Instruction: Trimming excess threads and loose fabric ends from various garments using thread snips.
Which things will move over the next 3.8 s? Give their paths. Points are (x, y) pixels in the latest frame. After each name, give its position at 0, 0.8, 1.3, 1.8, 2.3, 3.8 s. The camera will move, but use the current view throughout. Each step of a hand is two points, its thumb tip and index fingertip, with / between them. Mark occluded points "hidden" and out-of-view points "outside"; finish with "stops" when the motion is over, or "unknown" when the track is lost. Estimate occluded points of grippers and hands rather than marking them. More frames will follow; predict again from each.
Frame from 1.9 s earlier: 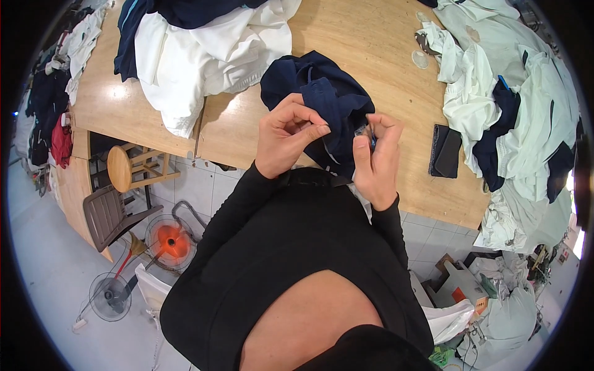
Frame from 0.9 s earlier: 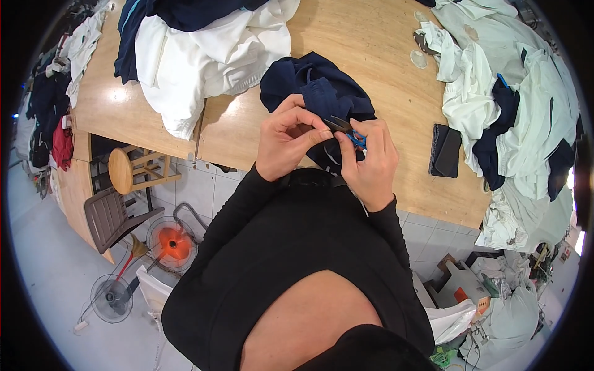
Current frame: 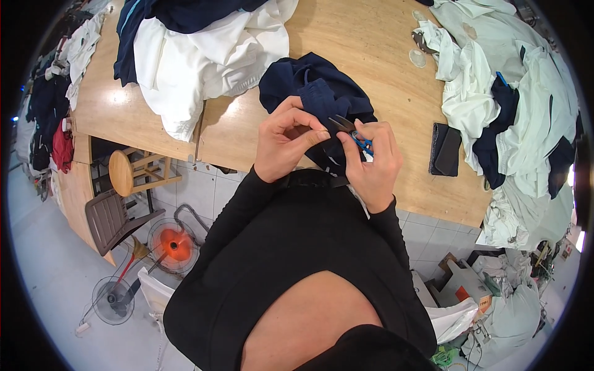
navy garment with white trim: (316, 98) (318, 103) (319, 105) (318, 103) (317, 103) (322, 110)
blue-handled thread snips: (355, 136) (379, 146) (379, 150) (372, 143) (372, 142) (392, 126)
left hand: (326, 135)/(321, 128) (324, 134)/(314, 88) (326, 137)/(324, 89) (331, 146)/(337, 99) (330, 150)/(333, 93) (303, 93)/(294, 81)
right hand: (343, 135)/(359, 131) (359, 129)/(359, 123) (357, 131)/(359, 124) (352, 127)/(354, 122) (354, 124)/(355, 124) (384, 112)/(388, 111)

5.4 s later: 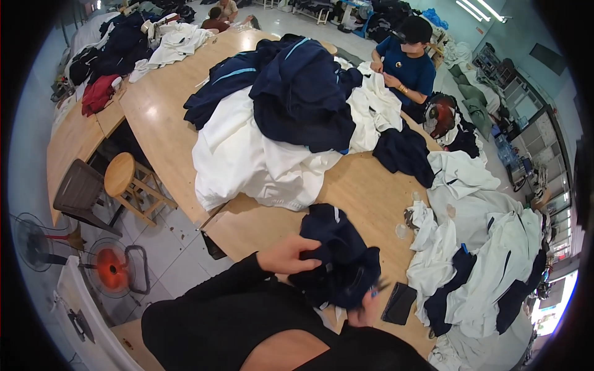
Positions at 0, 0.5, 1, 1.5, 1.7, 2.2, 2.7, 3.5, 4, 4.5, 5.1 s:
navy garment with white trim: (340, 258) (346, 249) (389, 211) (347, 234) (349, 235) (337, 227) (330, 221) (324, 233) stops
blue-handled thread snips: (377, 289) (453, 337) (458, 321) (373, 309) (377, 309) (361, 310) (386, 284) (376, 283) (351, 282) (337, 289) (384, 251)
white fabric strip: (339, 316) (339, 316) (339, 316) (339, 316) (339, 316) (361, 290) (365, 305) (396, 281) (376, 274) (371, 258) (371, 253)
left hand: (317, 257)/(314, 250) (267, 193)/(270, 176) (318, 187)/(316, 169) (283, 234)/(283, 222) (294, 234)/(296, 222) (273, 206)/(269, 194) (327, 201)/(327, 184) (313, 228)/(311, 225) (307, 234)/(309, 230) (303, 238)/(308, 233) (302, 237)/(306, 230)
right hand: (361, 287)/(363, 272) (461, 315)/(466, 314) (455, 301)/(466, 296) (359, 303)/(367, 299) (368, 302)/(373, 302) (352, 304)/(358, 307) (384, 276)/(387, 275) (374, 274)/(374, 269) (347, 277)/(346, 276) (337, 284)/(340, 280) (380, 246)/(385, 246)

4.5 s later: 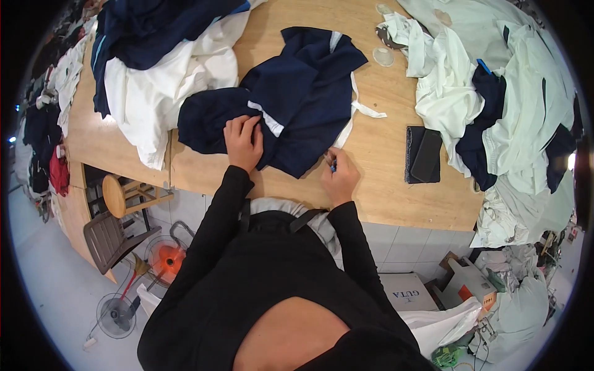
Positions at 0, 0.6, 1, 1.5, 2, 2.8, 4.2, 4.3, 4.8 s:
navy garment with white trim: (283, 102) (283, 102) (283, 102) (283, 102) (280, 103) (269, 110) (281, 134) (281, 132) (287, 109)
blue-handled thread snips: (333, 164) (374, 93) (371, 119) (356, 136) (360, 133) (318, 106) (334, 193) (333, 192) (351, 134)
white fabric strip: (355, 110) (360, 101) (385, 50) stops
left hand: (258, 126)/(259, 119) (258, 125)/(256, 116) (262, 125)/(260, 116) (264, 127)/(263, 120) (280, 132)/(275, 123) (214, 166)/(220, 165) (275, 207)/(276, 147) (275, 205)/(276, 146) (261, 138)/(244, 112)
right hand: (331, 158)/(331, 152) (366, 88)/(374, 86) (371, 112)/(373, 102) (360, 136)/(361, 115) (360, 128)/(365, 113) (303, 99)/(307, 99) (321, 182)/(316, 181) (323, 181)/(317, 180) (337, 130)/(338, 122)

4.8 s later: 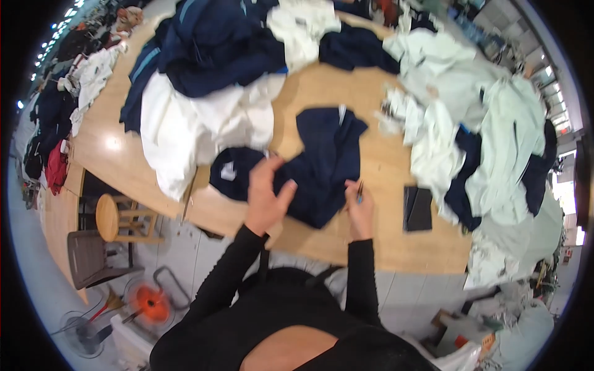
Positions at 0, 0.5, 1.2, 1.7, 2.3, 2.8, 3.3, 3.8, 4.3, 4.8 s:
navy garment with white trim: (306, 169) (328, 174) (319, 176) (313, 196) (312, 195) (313, 197) (314, 197) (314, 199) (314, 196) (310, 189)
blue-handled thread snips: (359, 193) (393, 215) (370, 175) (364, 216) (374, 228) (380, 247) (376, 249) (382, 245) (375, 237) (328, 243)
left hand: (291, 186)/(281, 161) (279, 168)/(282, 164) (293, 162)/(296, 154) (309, 211)/(306, 189) (269, 197)/(267, 192) (297, 229)/(292, 211) (290, 228)/(289, 220) (288, 222)/(292, 227) (270, 199)/(274, 207) (291, 219)/(302, 214)
right hand: (348, 189)/(349, 183) (379, 210)/(385, 206) (358, 170)/(360, 163) (351, 207)/(355, 203) (364, 220)/(368, 214) (364, 239)/(376, 233) (363, 235)/(372, 233) (373, 236)/(371, 236) (365, 229)/(363, 229) (312, 226)/(315, 215)

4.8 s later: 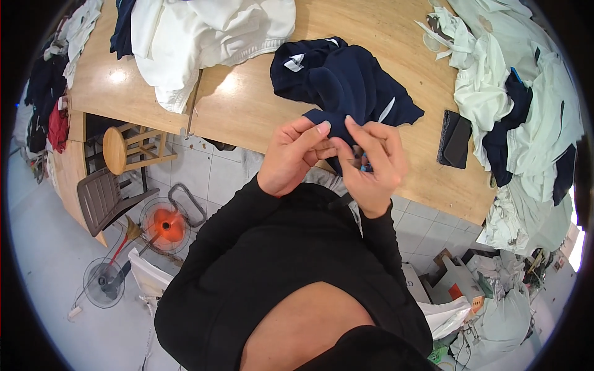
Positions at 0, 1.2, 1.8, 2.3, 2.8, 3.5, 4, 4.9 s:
blue-handled thread snips: (364, 164) (376, 162) (371, 161) (367, 176) (385, 159) (365, 159) (433, 197) hidden
left hand: (317, 126)/(332, 122) (324, 129)/(338, 121) (331, 130)/(335, 132) (333, 132)/(334, 138) (322, 123)/(326, 130) (327, 127)/(329, 135) (323, 124)/(327, 132) (336, 131)/(328, 118)
right hand: (344, 138)/(351, 125) (357, 152)/(373, 148) (352, 153)/(371, 153) (355, 149)/(360, 135) (365, 154)/(384, 139) (347, 152)/(366, 154) (409, 196)/(436, 174) outside

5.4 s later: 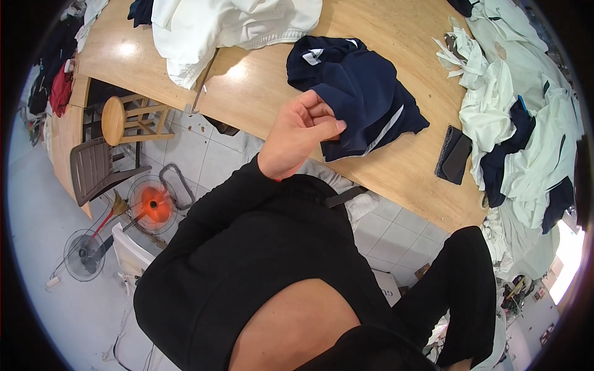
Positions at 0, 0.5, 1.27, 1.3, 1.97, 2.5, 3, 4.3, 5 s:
navy garment with white trim: (357, 96) (359, 92) (362, 90) (361, 90) (359, 106) (354, 104) (355, 99) (360, 97) (364, 86)
blue-handled thread snips: hidden (489, 273) (375, 152) (376, 151) (403, 151) (411, 170) (405, 159) (367, 141) (412, 118)
left hand: (344, 130)/(335, 112) (348, 127)/(340, 120) (338, 125)/(341, 113) (337, 122)/(336, 112) (336, 130)/(332, 121) (276, 82)/(300, 79) (306, 93)/(316, 53) (323, 74)/(319, 57) (345, 88)/(351, 58)
right hand: outside (475, 227)/(477, 225) (357, 137)/(362, 132) (357, 137)/(362, 133) (387, 139)/(381, 140) (432, 147)/(426, 146) (412, 138)/(403, 134) (362, 129)/(359, 119) (397, 101)/(403, 91)

